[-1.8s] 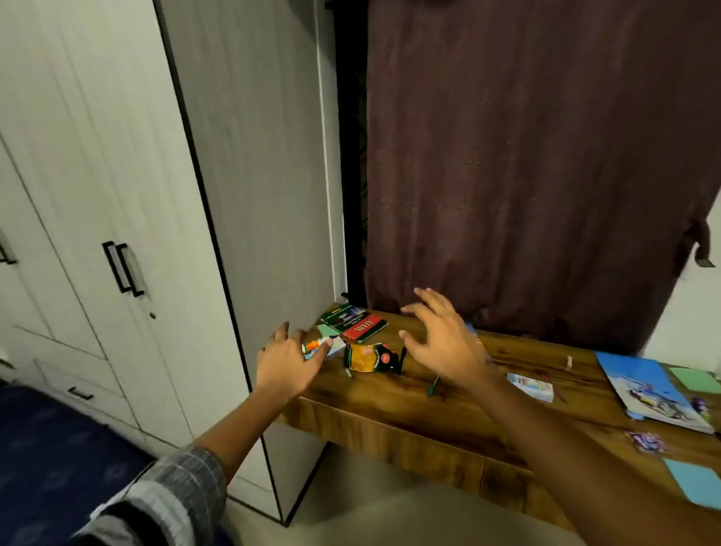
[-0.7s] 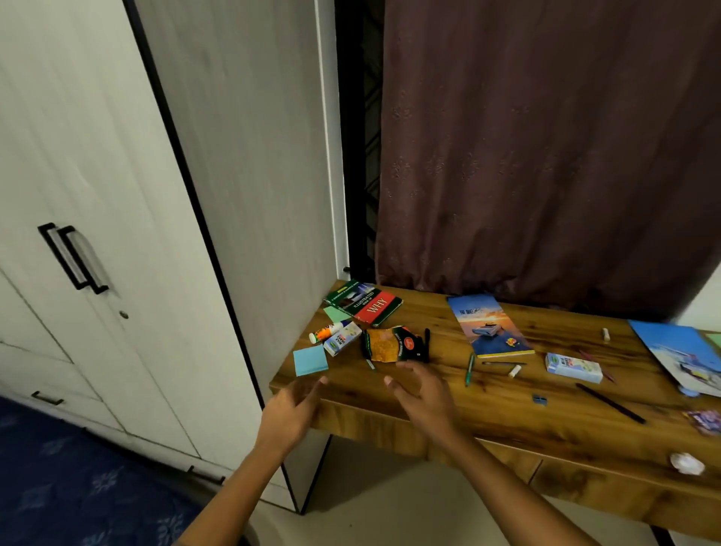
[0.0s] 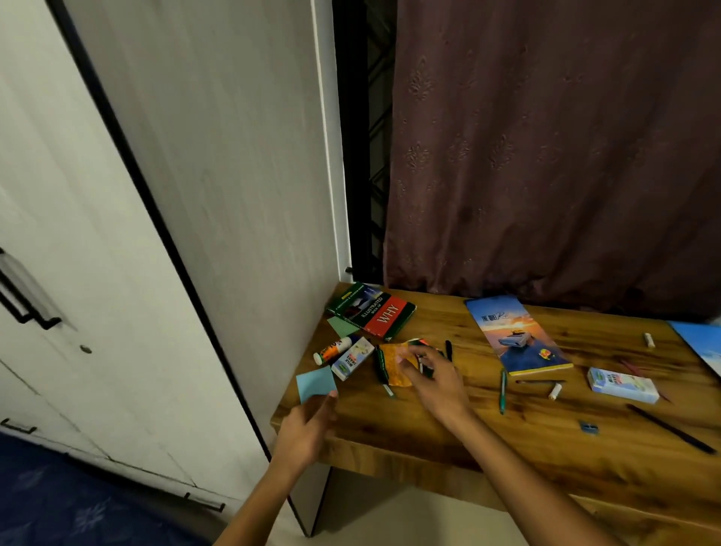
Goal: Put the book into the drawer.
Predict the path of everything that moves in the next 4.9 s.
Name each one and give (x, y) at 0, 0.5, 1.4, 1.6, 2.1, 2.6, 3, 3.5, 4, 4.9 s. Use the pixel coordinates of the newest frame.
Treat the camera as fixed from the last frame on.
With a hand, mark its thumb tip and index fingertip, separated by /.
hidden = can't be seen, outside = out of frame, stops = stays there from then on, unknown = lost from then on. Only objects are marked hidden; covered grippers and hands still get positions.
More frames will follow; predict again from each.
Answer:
green and red 'Illustrated Book of Why': (372, 311) (372, 311) (369, 309) (370, 314) (373, 308) (431, 339) (463, 411) (460, 404) stops
left hand: (334, 387)/(329, 388) (362, 323)/(362, 325) (359, 300)/(368, 300) (361, 299)/(371, 304) (356, 309)/(364, 309) (399, 325)/(402, 329) (432, 393)/(428, 396) (424, 395)/(420, 391) (350, 487)/(359, 507) (339, 486)/(362, 517)
right hand: (397, 356)/(405, 349) (405, 292)/(414, 288) (390, 299)/(392, 302) (391, 306)/(396, 302) (398, 297)/(400, 302) (469, 331)/(467, 340) (507, 419)/(505, 424) (506, 412)/(508, 416) (503, 532)/outside (497, 520)/(467, 531)

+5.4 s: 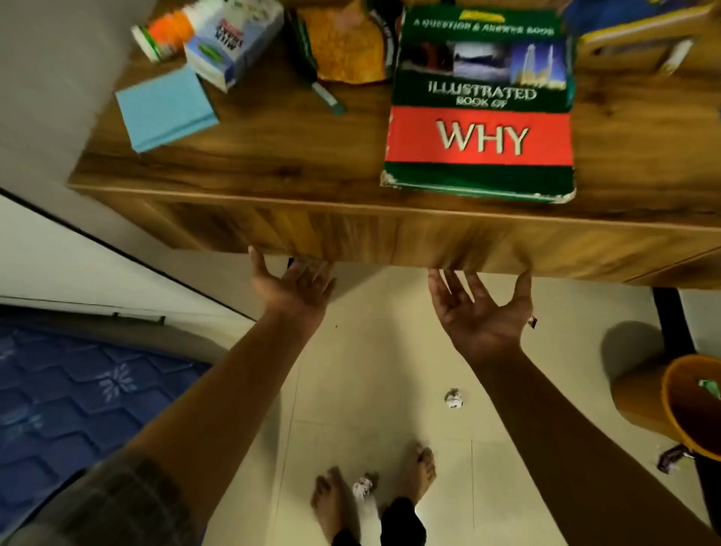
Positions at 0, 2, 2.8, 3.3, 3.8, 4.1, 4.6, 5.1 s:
green and red 'Illustrated Book of Why': (481, 101) (481, 101) (481, 101) (477, 97) (481, 103) (486, 108) (436, 428) (329, 313)
wooden desk drawer: (411, 242) (428, 348) stops
left hand: (265, 245)/(314, 256) (291, 456)/(307, 448) (385, 345)/(404, 341) (376, 82)/(378, 110) (389, 104)/(381, 114) (353, 85)/(365, 75) (270, 416)/(292, 416) (236, 318)/(248, 325)
right hand: (517, 264)/(457, 267) (480, 497)/(454, 507) (700, 285)/(679, 253) (569, 88)/(573, 119) (591, 90)/(574, 99) (656, 151)/(645, 138) (613, 509)/(622, 500) (418, 317)/(423, 311)

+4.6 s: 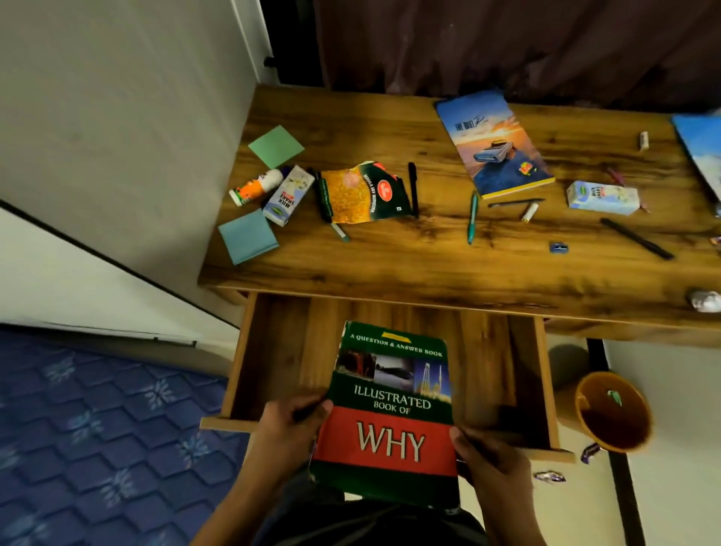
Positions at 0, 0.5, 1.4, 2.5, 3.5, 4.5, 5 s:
green and red 'Illustrated Book of Why': (390, 411) (339, 355) (303, 347) (309, 351) stops
left hand: (325, 406)/(335, 405) (292, 359)/(297, 362) (333, 391)/(320, 337) (386, 408)/(373, 380) (645, 468)/(596, 435) (652, 259)/(654, 251) (621, 193)/(596, 197)
right hand: (452, 439)/(452, 434) (388, 358)/(391, 354) (338, 354)/(351, 350) (411, 399)/(413, 388) (660, 466)/(655, 453) (714, 265)/(714, 257) (679, 186)/(669, 184)

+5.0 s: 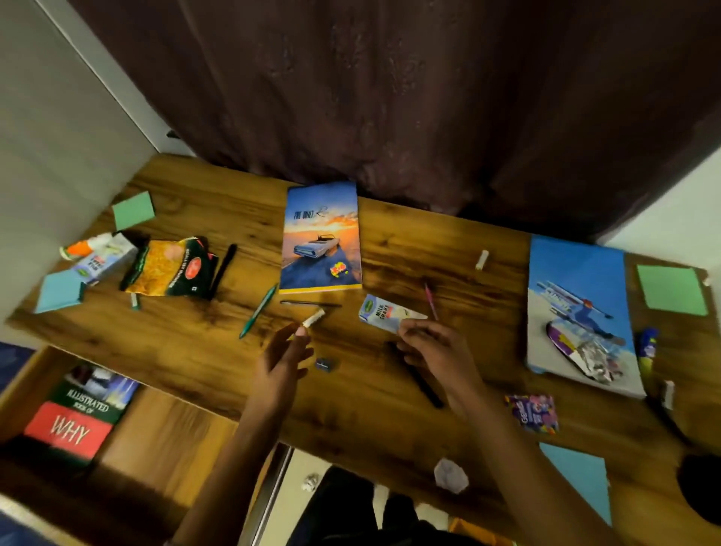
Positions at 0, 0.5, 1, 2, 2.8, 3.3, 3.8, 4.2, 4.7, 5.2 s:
notebook with car and sunset cover: (321, 238) (321, 238) (322, 238) (235, 430) outside outside (136, 468) (169, 442) (176, 435) (164, 431)
left hand: (300, 331)/(305, 326) (277, 235)/(266, 244) (278, 237)/(286, 239) (123, 466)/(152, 454) outside outside (38, 467)/(38, 472) (94, 429)/(86, 434) (107, 450)/(113, 439) (113, 481)/(134, 455)
right hand: (404, 332)/(402, 326) (354, 246)/(366, 247) (352, 237)/(355, 241) (267, 410)/(268, 396) outside outside (128, 483)/(152, 466) (169, 463)/(189, 442) (152, 480)/(182, 456) (143, 471)/(156, 466)

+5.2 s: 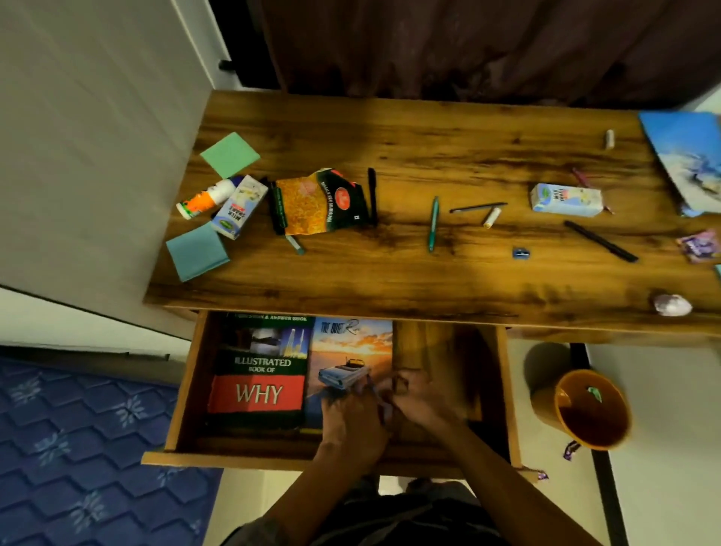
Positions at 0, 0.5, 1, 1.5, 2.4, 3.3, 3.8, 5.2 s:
notebook with car and sunset cover: (349, 371) (349, 356) stops
blue and white notebook with skier cover: (687, 158) (687, 158) (687, 158) (687, 158) (688, 165) (718, 155) outside (442, 457)
left hand: (377, 407)/(370, 384) (560, 413)/(547, 408) outside outside (669, 164)/(676, 168) (710, 165)/(715, 139) (709, 151)/(704, 121) (403, 503)/(397, 482)
right hand: (389, 394)/(391, 390) (574, 402)/(567, 380) outside outside outside outside outside (480, 397)/(485, 400)

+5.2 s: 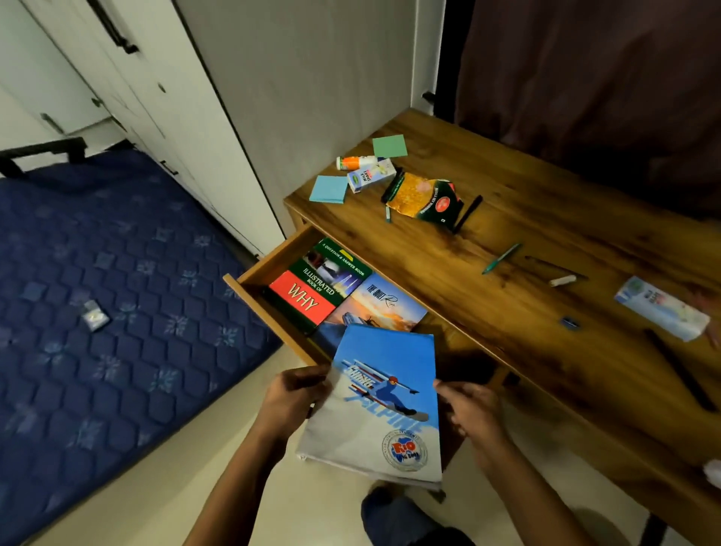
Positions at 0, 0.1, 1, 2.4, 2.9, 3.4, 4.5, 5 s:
blue and white notebook with skier cover: (377, 403) (374, 384) (372, 328) (360, 322) (360, 322) (360, 322) (360, 322) hidden
wooden desk drawer: (360, 343) (360, 343) (360, 343) (360, 343) (373, 331) (379, 329) (404, 310) (417, 299)
left hand: (326, 388)/(332, 372) (324, 369)/(332, 355) (347, 296)/(346, 302) (263, 268)/(279, 292) (206, 280)/(229, 295) (210, 259)/(253, 284) (265, 222)/(309, 244) unknown
right hand: (437, 385)/(441, 394) (428, 377)/(428, 382) (412, 355)/(418, 340) (338, 363)/(336, 359) (343, 426)/(326, 427) (386, 426)/(368, 398) (429, 364)/(417, 352) (460, 327)/(448, 332)

